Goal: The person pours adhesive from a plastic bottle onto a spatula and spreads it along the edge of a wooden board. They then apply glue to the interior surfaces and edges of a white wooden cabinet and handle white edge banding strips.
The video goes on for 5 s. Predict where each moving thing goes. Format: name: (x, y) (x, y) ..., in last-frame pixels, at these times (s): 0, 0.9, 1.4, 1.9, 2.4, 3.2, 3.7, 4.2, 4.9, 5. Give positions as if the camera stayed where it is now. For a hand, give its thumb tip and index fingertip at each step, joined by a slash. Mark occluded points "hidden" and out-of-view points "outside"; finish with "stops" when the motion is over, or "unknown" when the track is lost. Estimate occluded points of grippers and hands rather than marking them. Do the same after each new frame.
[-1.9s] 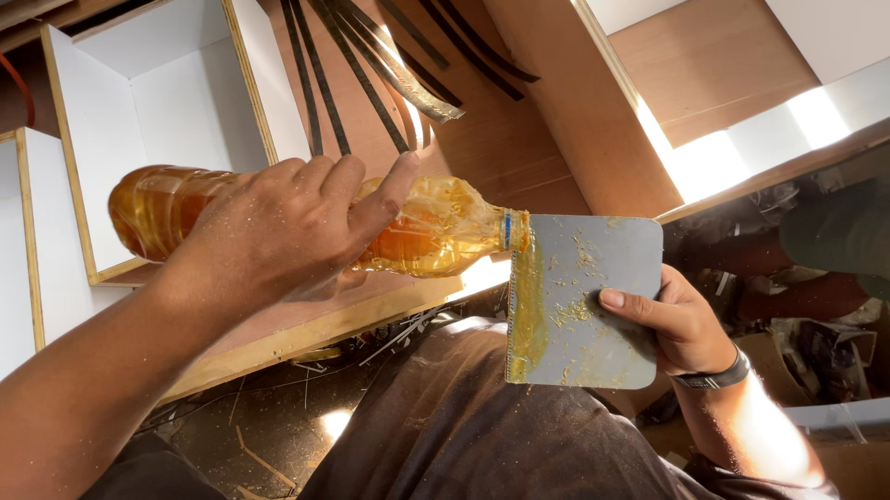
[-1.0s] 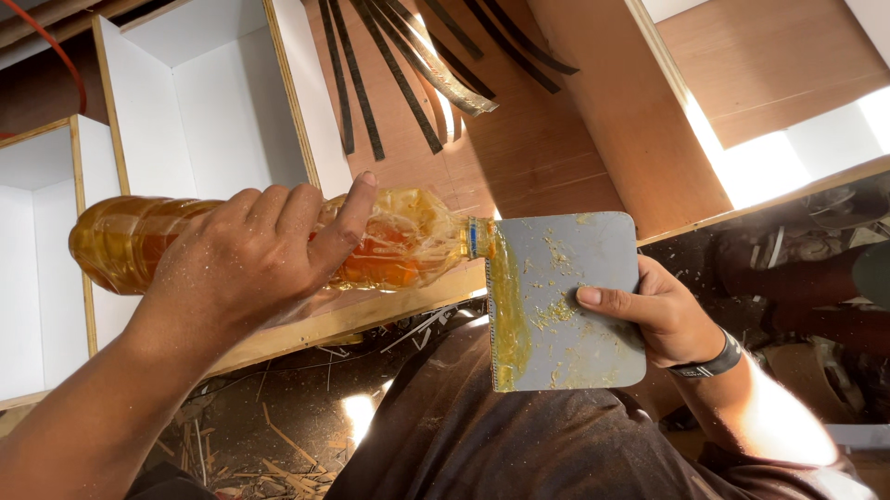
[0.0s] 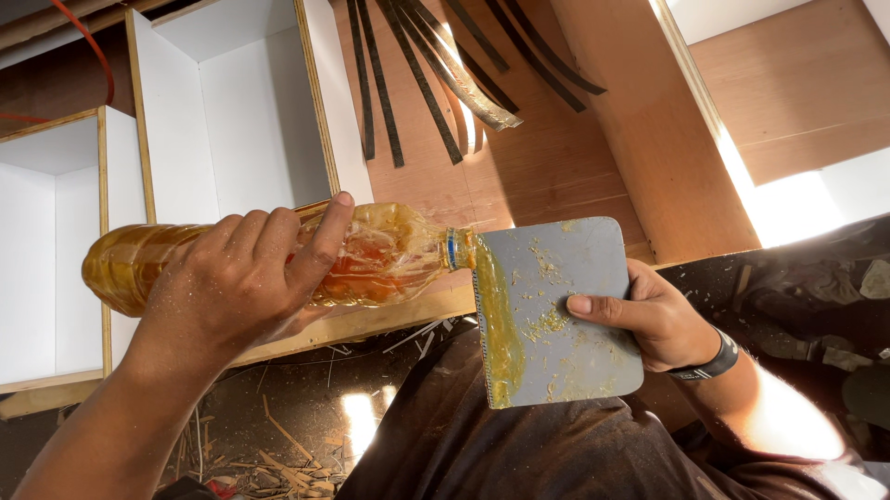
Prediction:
plastic bottle of amber glue: (278, 260) (262, 257) (246, 235) (218, 189) (207, 161) (217, 148) (221, 138) (221, 134) (232, 186) (235, 204)
gray glue spatula: (558, 312) (549, 304) (536, 280) (502, 240) (487, 218) (496, 212) (500, 211) (504, 212) (521, 168) (525, 161)
left hand: (335, 257)/(342, 196) (279, 217)/(329, 191) (257, 187)/(311, 163) (226, 135)/(275, 113) (212, 103)/(269, 89) (223, 89)/(280, 74) (230, 86)/(285, 64) (226, 87)/(286, 56) (259, 141)/(296, 122) (262, 161)/(300, 144)
right hand: (575, 307)/(557, 290) (566, 298)/(547, 281) (551, 272)/(534, 264) (517, 233)/(501, 224) (500, 208)/(489, 201) (509, 201)/(496, 196) (513, 202)/(498, 195) (517, 202)/(501, 193) (536, 160)/(522, 149) (540, 155)/(524, 144)

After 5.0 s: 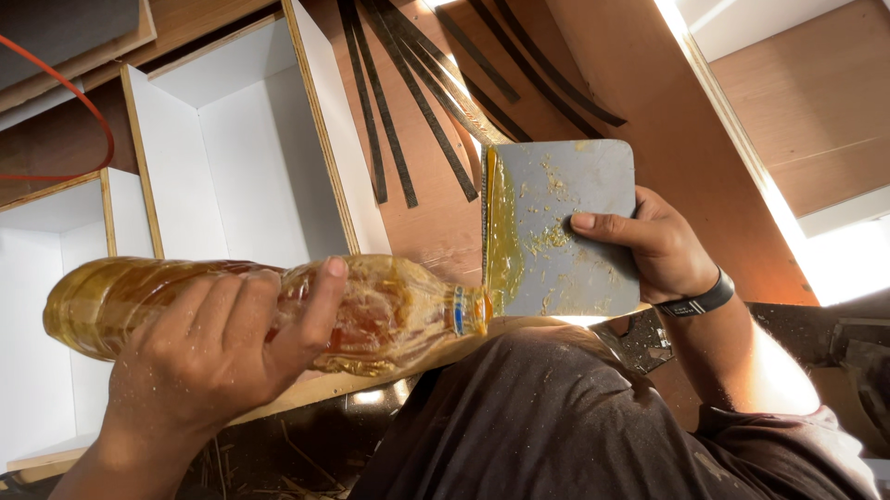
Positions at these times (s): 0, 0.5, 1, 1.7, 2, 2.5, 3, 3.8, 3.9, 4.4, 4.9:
plastic bottle of amber glue: (264, 311) (280, 331) (285, 257) (317, 251) (421, 266) (438, 251) (421, 252) (676, 273) (676, 273) hidden hidden
gray glue spatula: (560, 228) (568, 232) (576, 278) (600, 305) (604, 373) outside outside outside outside outside outside
left hand: (293, 273)/(335, 261) (300, 300)/(352, 288) (267, 210)/(345, 194) (357, 282)/(334, 196) (436, 308)/(376, 250) (487, 268)/(413, 234) (483, 315)/(394, 329) outside outside outside outside
right hand: (578, 225)/(556, 207) (587, 229)/(568, 208) (598, 272)/(572, 245) (627, 295)/(599, 256) (631, 366)/(604, 321) outside outside outside outside outside outside

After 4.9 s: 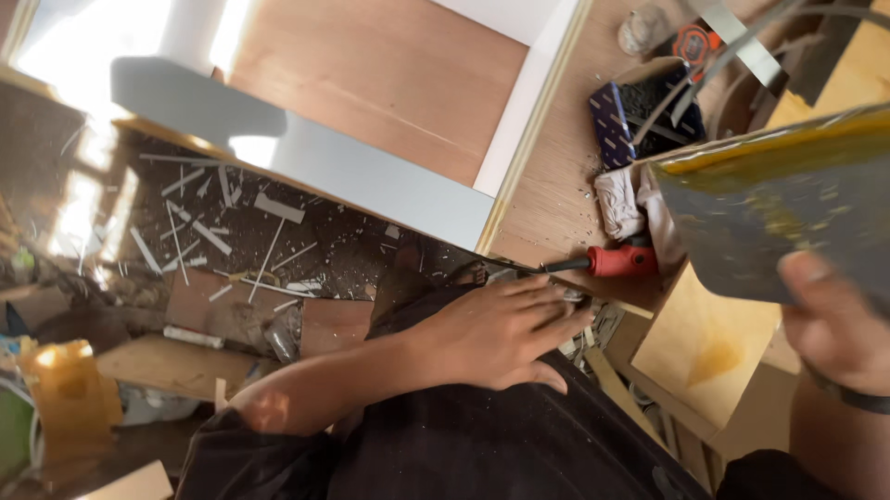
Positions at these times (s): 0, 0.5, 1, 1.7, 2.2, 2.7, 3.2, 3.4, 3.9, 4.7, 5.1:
gray glue spatula: (786, 215) (571, 224) (552, 211) (552, 211) (555, 211) (559, 207) (559, 207) (554, 204) (625, 183) (580, 141) (587, 143)
left hand: (565, 383)/(583, 308) (464, 140)/(410, 75) (469, 145)/(405, 92) (469, 145)/(403, 101) (471, 145)/(406, 102) (469, 143)/(406, 102) (471, 144)/(406, 104) (470, 143)/(406, 104) (470, 145)/(407, 102) (464, 140)/(405, 102) (464, 139)/(406, 100)
right hand: (770, 257)/(803, 196) (594, 246)/(543, 243) (579, 233)/(529, 233) (583, 225)/(527, 231) (588, 226)/(528, 231) (583, 224)/(529, 225) (582, 220)/(527, 227) (581, 215)/(523, 226) (666, 204)/(585, 199) (602, 167)/(560, 165) (603, 185)/(571, 165)

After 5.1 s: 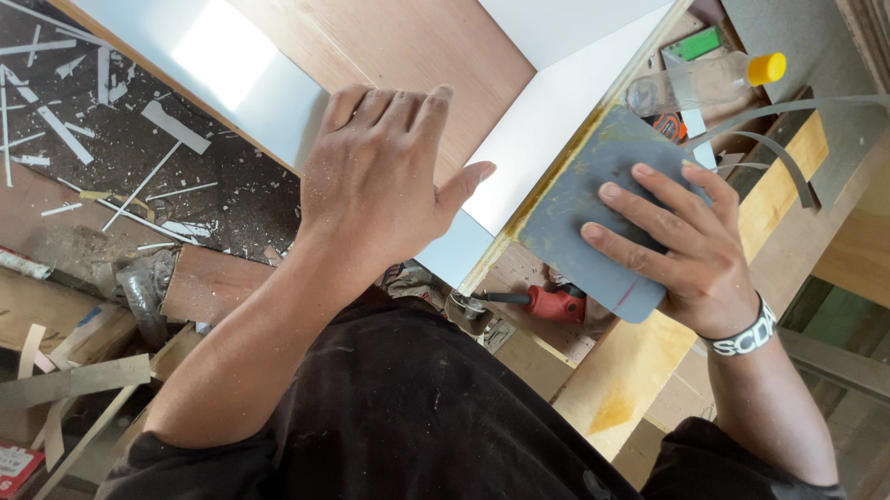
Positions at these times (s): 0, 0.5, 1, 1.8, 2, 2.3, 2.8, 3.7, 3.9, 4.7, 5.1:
gray glue spatula: (615, 212) (611, 213) (623, 224) (676, 111) (671, 110) (691, 117) (677, 124) (688, 125) (679, 128) (737, 104) (739, 49)
right hand: (616, 259)/(591, 228) (625, 238)/(584, 227) (660, 235)/(589, 237) (680, 139)/(652, 115) (676, 136)/(649, 115) (677, 151)/(677, 122) (666, 160)/(659, 128) (687, 158)/(664, 129) (681, 159)/(657, 131) (720, 151)/(721, 97) (713, 93)/(724, 45)

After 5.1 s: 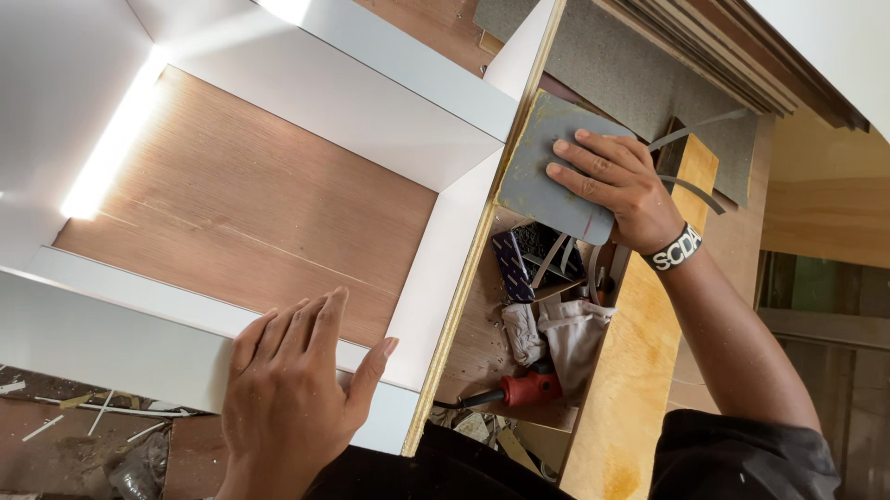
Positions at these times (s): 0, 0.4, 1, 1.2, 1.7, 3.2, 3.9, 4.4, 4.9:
gray glue spatula: (567, 167) (560, 162) (567, 170) (562, 169) (562, 171) outside (601, 92) (586, 90) (580, 92)
left hand: (382, 344)/(340, 294) (383, 341)/(339, 294) (381, 342)/(338, 294) (382, 341)/(339, 294) (383, 343)/(339, 295) (387, 375)/(360, 309) (382, 358)/(354, 297) stops
right hand: (566, 199)/(554, 169) (562, 192)/(545, 163) (567, 207)/(550, 173) (566, 204)/(547, 174) (565, 214)/(543, 175) outside (611, 90)/(628, 83) (589, 97)/(601, 90) (584, 96)/(597, 92)

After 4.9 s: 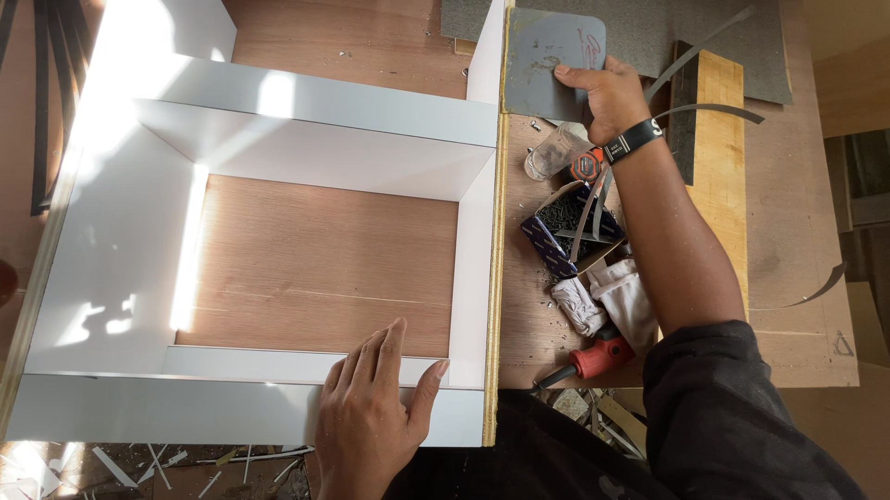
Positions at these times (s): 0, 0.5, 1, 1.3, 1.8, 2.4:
gray glue spatula: (553, 65) (556, 60) (567, 58) (583, 29) (552, 48) (557, 44)
right hand: (558, 68)/(570, 58) (556, 66)/(573, 51) (570, 67)/(590, 56) (583, 41)/(599, 26) (552, 53)/(566, 42) (559, 48)/(580, 41)

